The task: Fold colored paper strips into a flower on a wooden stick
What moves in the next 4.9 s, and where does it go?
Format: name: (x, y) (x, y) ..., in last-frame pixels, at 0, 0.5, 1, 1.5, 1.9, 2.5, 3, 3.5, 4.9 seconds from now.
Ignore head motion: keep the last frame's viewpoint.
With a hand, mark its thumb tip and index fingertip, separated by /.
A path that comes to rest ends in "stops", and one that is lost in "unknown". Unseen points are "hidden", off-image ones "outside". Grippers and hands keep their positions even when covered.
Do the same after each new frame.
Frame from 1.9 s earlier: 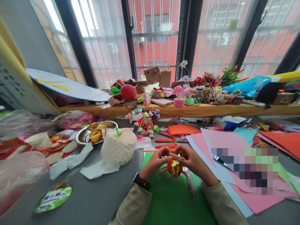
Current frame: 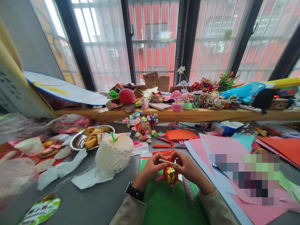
thin wooden stick: (170, 162) (169, 162) (170, 161) (170, 161) (170, 162) (170, 159) (168, 155) (167, 156) (171, 152)
red and gold paper ornament: (171, 175) (172, 174) (172, 174) (172, 173) (172, 174) (172, 174) (173, 174) (171, 173) (169, 160)
left hand: (170, 165)/(165, 163) (170, 164)/(166, 163) (170, 165)/(167, 163) (171, 164)/(167, 163) (170, 165)/(167, 163) (170, 166)/(166, 164) (171, 165)/(169, 163) (169, 163)/(168, 162) (171, 160)/(169, 151)
right hand: (170, 165)/(172, 163) (171, 164)/(173, 163) (171, 164)/(174, 163) (173, 164)/(173, 163) (175, 164)/(173, 162) (173, 163)/(174, 163) (171, 161)/(172, 161) (170, 159)/(172, 162) (174, 154)/(170, 152)

